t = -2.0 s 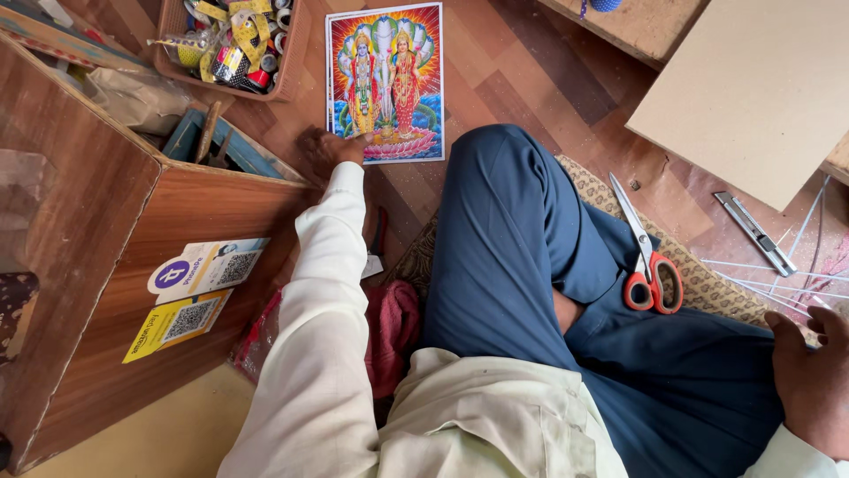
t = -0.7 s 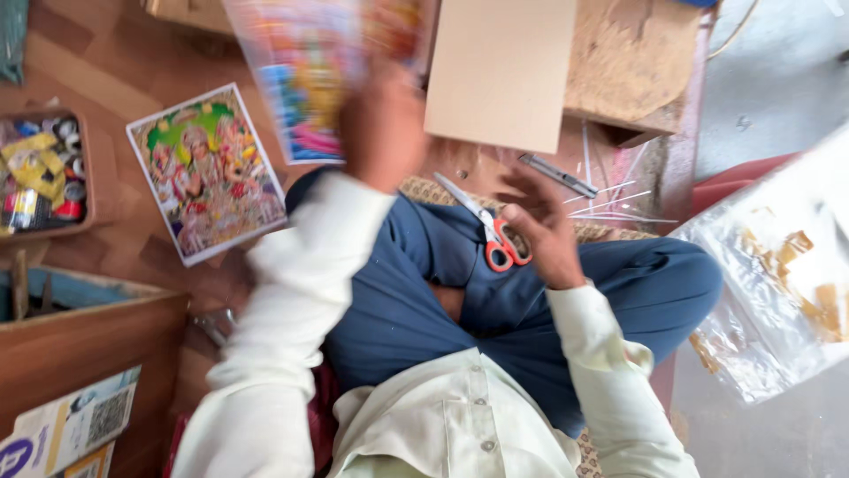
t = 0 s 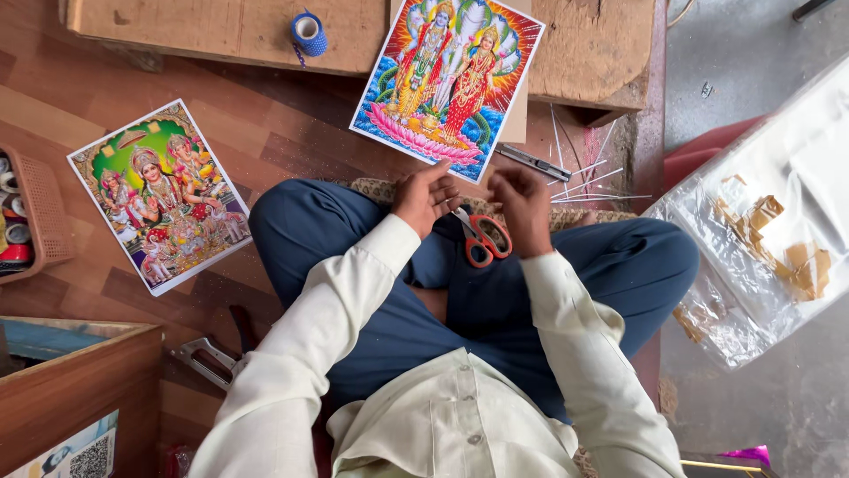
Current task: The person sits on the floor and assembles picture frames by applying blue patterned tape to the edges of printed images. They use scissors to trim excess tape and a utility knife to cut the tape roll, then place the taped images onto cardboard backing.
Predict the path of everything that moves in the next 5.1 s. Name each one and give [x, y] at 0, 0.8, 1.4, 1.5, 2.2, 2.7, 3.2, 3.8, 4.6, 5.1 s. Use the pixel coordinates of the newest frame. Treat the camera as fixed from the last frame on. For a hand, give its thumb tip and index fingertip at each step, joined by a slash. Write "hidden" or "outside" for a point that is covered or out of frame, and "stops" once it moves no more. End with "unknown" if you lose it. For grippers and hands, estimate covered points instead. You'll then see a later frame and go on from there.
deity print with two figures on a pink lotus: [447, 77] [439, 71] [445, 89] [445, 93] [444, 95] [445, 98] [471, 109] [484, 118] [490, 116] [496, 120]
orange-handled scissors: [475, 228] [486, 247] [496, 226] [496, 224] [494, 225] [493, 227] [506, 225] [518, 214] [533, 191] [543, 175]
left hand: [445, 163]/[445, 169] [460, 147]/[464, 149] [479, 166]/[483, 161] [481, 168]/[484, 163] [478, 170]/[482, 167] [479, 172]/[481, 167] [493, 188]/[497, 185] [498, 194]/[503, 185] [509, 201]/[510, 195] [513, 203]/[515, 190]
right hand: [494, 185]/[492, 175] [491, 255]/[479, 257] [496, 239]/[484, 238] [496, 239]/[485, 238] [488, 243]/[483, 232] [482, 247]/[482, 234] [502, 233]/[491, 230] [519, 220]/[506, 232] [539, 194]/[526, 210] [552, 179]/[540, 197]

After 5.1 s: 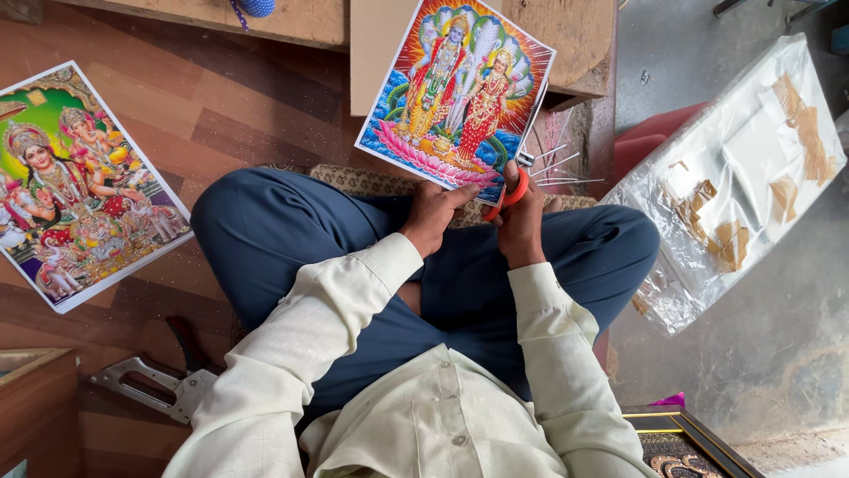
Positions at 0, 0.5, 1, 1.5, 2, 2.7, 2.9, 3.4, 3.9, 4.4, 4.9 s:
deity print with two figures on a pink lotus: [458, 101] [462, 104] [458, 99] [457, 100] [455, 101] [424, 54] [424, 54] [420, 34] [415, 30] stops
orange-handled scissors: [516, 162] [525, 153] [525, 147] [527, 133] [528, 133] [486, 169] [469, 154] stops
left hand: [475, 187]/[475, 174] [475, 192]/[474, 174] [473, 192]/[475, 178] [472, 191]/[472, 183] [467, 192]/[465, 183] [473, 179]/[466, 176] [401, 157]/[401, 114] [364, 124]/[359, 82] [363, 125]/[355, 78] [367, 128]/[350, 69] [367, 119]/[348, 98]
right hand: [514, 164]/[502, 181] [520, 154]/[507, 169] [522, 146]/[512, 162] [523, 132]/[512, 146] [522, 132]/[508, 144] [479, 148]/[495, 151] [479, 142]/[491, 136] [463, 139]/[477, 99] [454, 138]/[472, 101] [451, 132]/[474, 97] [463, 127]/[479, 109]

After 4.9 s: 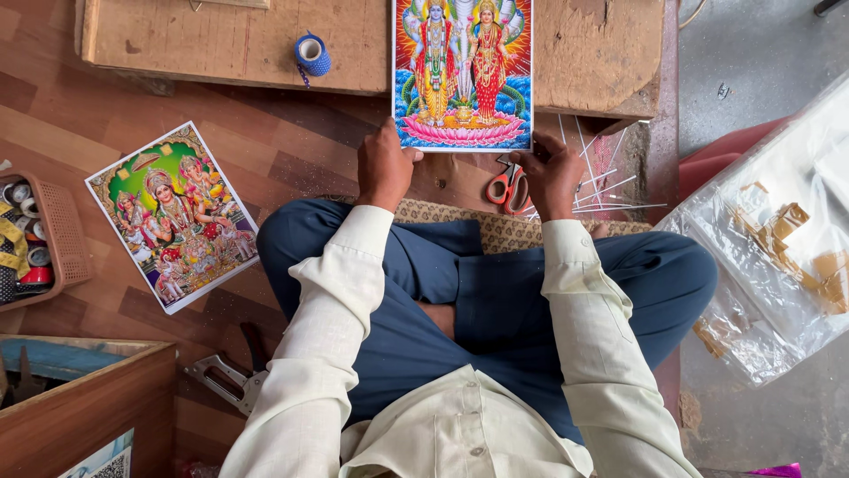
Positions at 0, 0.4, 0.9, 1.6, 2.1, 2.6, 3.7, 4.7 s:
plastic packet of clear sheets with brown tape: [775, 239] [775, 239] [775, 239] [775, 239] [775, 239] [775, 239] [828, 248] [820, 224]
left hand: [418, 151]/[401, 133] [416, 149]/[401, 133] [412, 146]/[397, 110] [406, 147]/[394, 114] [402, 183]/[382, 174] [645, 300]/[698, 279] [697, 293]/[699, 286] [711, 304]/[735, 297]
right hand: [514, 153]/[531, 136] [512, 151]/[529, 136] [520, 132]/[515, 129] [517, 129]/[509, 127] [583, 198]/[603, 185] [667, 327]/[651, 324] [632, 256]/[658, 246] [755, 207]/[773, 197]

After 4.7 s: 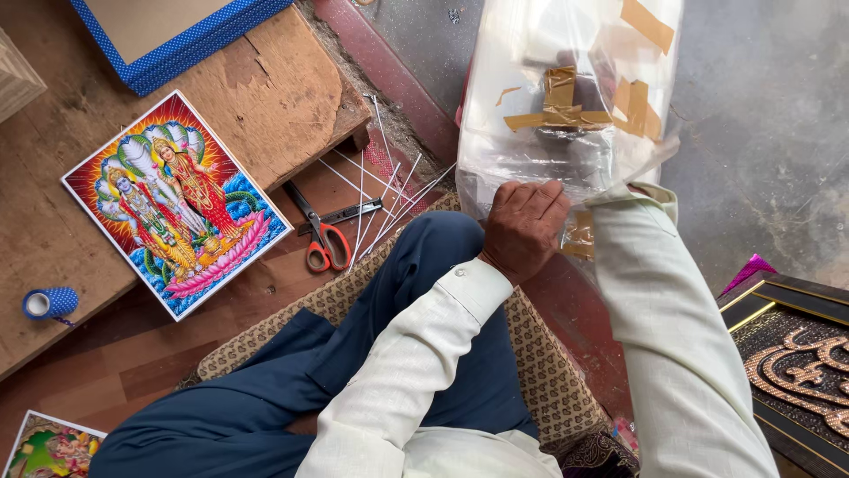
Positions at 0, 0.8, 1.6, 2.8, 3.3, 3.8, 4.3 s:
plastic packet of clear sheets with brown tape: [570, 93] [552, 106] [446, 204] stops
clear plastic sheet: hidden [579, 197] hidden [244, 180] [240, 178] stops
left hand: [557, 212]/[566, 195] [564, 211]/[554, 185] [199, 244]/[186, 243] [259, 266]/[228, 246] [244, 271]/[229, 258] [243, 270]/[216, 259] [250, 267]/[223, 259]
right hand: [561, 83]/[567, 64] [543, 223]/[552, 207] outside [343, 211]/[323, 171] [346, 199]/[326, 171] [341, 201]/[331, 171] [339, 201]/[333, 170]

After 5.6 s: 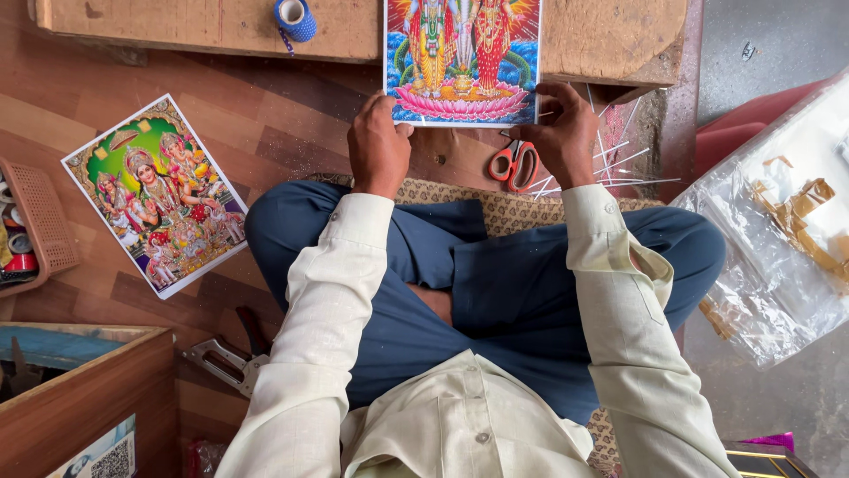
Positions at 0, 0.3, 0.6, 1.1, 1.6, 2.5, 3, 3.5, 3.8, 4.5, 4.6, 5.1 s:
orange-handled scissors: [515, 157] [515, 157] [515, 157] [509, 156] [540, 153] [533, 182] [530, 179] [527, 176] [535, 165] stops
left hand: [408, 125]/[395, 100] [429, 106]/[412, 76] [452, 45]/[469, 5] [461, 45]/[464, 18] [472, 67]/[480, 9] [464, 67]/[469, 5] [456, 72]/[461, 9] [454, 70]/[458, 12] stops
right hand: [515, 133]/[535, 93] [512, 133]/[533, 92] [505, 133]/[527, 91] [511, 167]/[533, 152] [535, 140]/[527, 140] [507, 206]/[530, 198] [503, 207]/[530, 195] [503, 202]/[513, 185] [524, 192]/[514, 185] [525, 185]/[515, 184] stops

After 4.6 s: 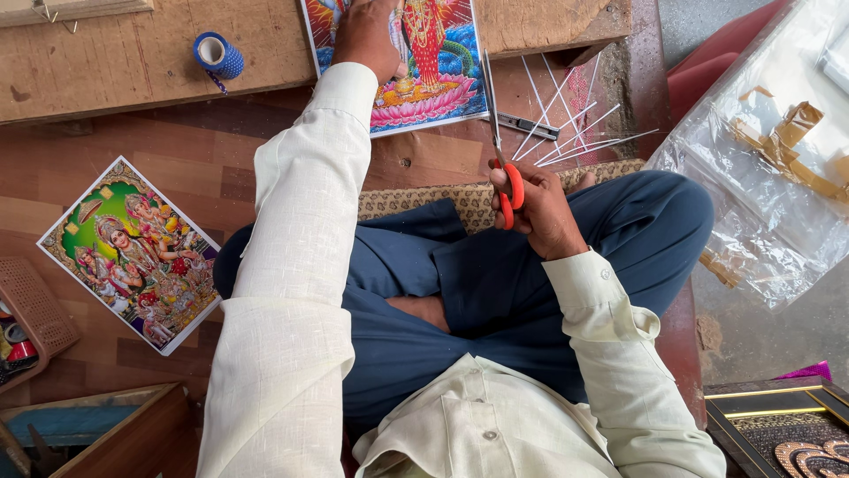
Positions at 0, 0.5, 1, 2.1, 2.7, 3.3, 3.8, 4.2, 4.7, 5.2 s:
orange-handled scissors: [499, 149] [500, 147] [500, 148] [499, 138] [501, 132] [500, 130] [498, 110] [499, 112] [496, 85] [497, 88]
left hand: [408, 63]/[395, 3] [407, 63]/[397, 6] [409, 64]/[397, 6] [412, 63]/[400, 2] [414, 64]/outside [416, 65]/outside [420, 65]/outside [418, 66]/outside [418, 67]/outside [419, 66]/outside
right hand: [498, 169]/[489, 170] [501, 169]/[490, 172] [497, 172]/[491, 167] [494, 157]/[491, 163] [496, 153]/[491, 156] [495, 148]/[494, 156] [497, 125]/[494, 138] [492, 129]/[491, 135] [493, 97]/[497, 120] [488, 97]/[492, 118]

